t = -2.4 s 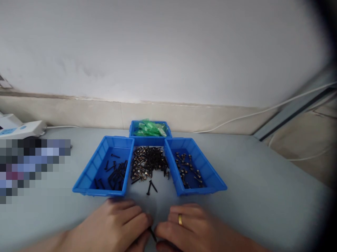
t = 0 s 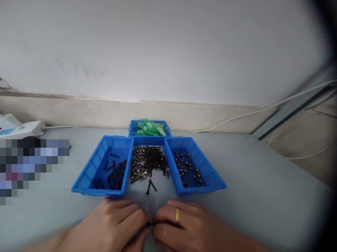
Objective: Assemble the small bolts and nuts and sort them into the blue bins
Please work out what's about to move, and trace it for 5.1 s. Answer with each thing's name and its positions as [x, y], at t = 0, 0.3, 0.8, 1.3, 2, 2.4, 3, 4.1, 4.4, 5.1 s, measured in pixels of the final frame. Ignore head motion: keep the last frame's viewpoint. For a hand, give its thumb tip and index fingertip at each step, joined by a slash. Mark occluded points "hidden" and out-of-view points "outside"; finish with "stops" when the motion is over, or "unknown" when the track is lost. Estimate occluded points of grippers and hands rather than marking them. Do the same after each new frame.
black screw: [151, 224] [151, 223] [151, 217] [149, 216] [150, 212] [152, 211] [152, 206] stops
left hand: [148, 223]/[142, 240] [147, 224]/[141, 238] [147, 227]/[155, 215] [139, 216]/[150, 220] [139, 215]/[152, 218] [139, 218]/[154, 221] [133, 215]/[145, 225] [137, 217]/[142, 231] stops
right hand: [159, 241]/[162, 245] [157, 239]/[159, 242] [158, 237]/[151, 234] [157, 235]/[146, 229] [158, 231]/[147, 225] [160, 234]/[148, 226] [161, 233]/[146, 218] [161, 232]/[145, 218] stops

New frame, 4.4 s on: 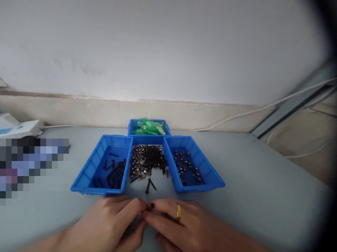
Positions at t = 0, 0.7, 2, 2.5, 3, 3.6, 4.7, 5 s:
black screw: [150, 206] [150, 207] [150, 204] [151, 212] [149, 224] [153, 226] [153, 215] [151, 215]
left hand: [136, 216]/[141, 229] [136, 215]/[140, 230] [136, 212]/[148, 210] [142, 217]/[150, 221] [139, 220]/[150, 227] [151, 225]/[145, 237] [146, 218]/[141, 233] [145, 215]/[142, 229]
right hand: [160, 230]/[145, 217] [160, 231]/[144, 218] [165, 225]/[147, 215] [161, 232]/[150, 226] [159, 237]/[150, 235] [158, 231]/[162, 236] [164, 221]/[156, 214] [158, 236]/[154, 231]

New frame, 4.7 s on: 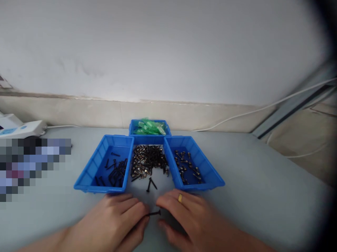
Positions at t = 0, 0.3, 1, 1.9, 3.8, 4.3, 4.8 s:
left hand: [148, 216]/[143, 230] [147, 212]/[143, 226] [141, 212]/[145, 226] [147, 215]/[146, 223] unknown
right hand: [165, 219]/[157, 212] [159, 234]/[155, 228] [163, 226]/[150, 201] [162, 233]/[160, 239] [132, 201]/[113, 188] [138, 206]/[119, 186] [158, 212]/[146, 196]

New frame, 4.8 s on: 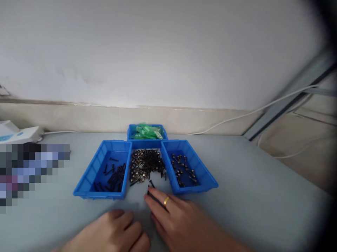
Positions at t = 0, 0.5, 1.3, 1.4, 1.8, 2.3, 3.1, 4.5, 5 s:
black screw: [148, 190] [149, 203] [148, 221] [147, 221] [149, 218] [148, 218] [149, 215] [151, 222] [150, 221]
black screw: [152, 185] [152, 190] [150, 203] [149, 204] [149, 200] [149, 197] stops
left hand: [140, 238]/[137, 245] [137, 204]/[137, 196] [147, 222]/[140, 231] [147, 223]/[139, 232] [147, 222]/[140, 229] [147, 222]/[139, 231] [147, 221]/[139, 230] [147, 221]/[138, 234] [143, 221]/[137, 235]
right hand: [157, 216]/[145, 200] [161, 213]/[152, 213] [157, 227]/[151, 231] [158, 224]/[150, 229] [158, 221]/[150, 225] [156, 224]/[149, 225] [161, 222]/[160, 221] [156, 237]/[158, 231] [154, 232]/[154, 232]

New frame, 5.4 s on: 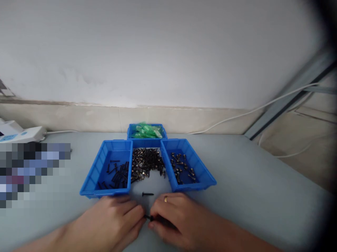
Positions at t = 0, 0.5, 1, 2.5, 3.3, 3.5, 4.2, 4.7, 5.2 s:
black screw: [148, 218] [147, 217] [146, 217] [148, 216] [151, 215] [151, 215] [151, 221] [153, 225] [153, 224]
left hand: [141, 217]/[136, 230] [135, 216]/[133, 232] [134, 215]/[133, 231] [144, 217]/[137, 229] [146, 223]/[150, 225] [144, 224]/[149, 228] [145, 224]/[141, 233] [144, 223]/[139, 234] [146, 221]/[138, 232]
right hand: [151, 228]/[154, 228] [154, 232]/[148, 227] [153, 229]/[147, 223] [154, 222]/[155, 223] [150, 220]/[155, 224] [150, 222]/[155, 225] [152, 224]/[157, 228] stops

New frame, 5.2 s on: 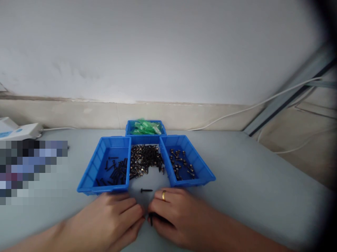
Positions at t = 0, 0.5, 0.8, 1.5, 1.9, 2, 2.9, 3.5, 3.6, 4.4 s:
black screw: [151, 220] [151, 220] [151, 220] [151, 220] [152, 221] [152, 221] [151, 221] [150, 226] [149, 228] [148, 217]
left hand: [144, 217]/[136, 228] [144, 218]/[137, 227] [144, 217]/[138, 226] [144, 218]/[138, 227] [144, 217]/[138, 228] [144, 217]/[138, 228] [144, 216]/[136, 226] [147, 225]/[142, 234] [147, 226]/[143, 235] [144, 221]/[134, 233]

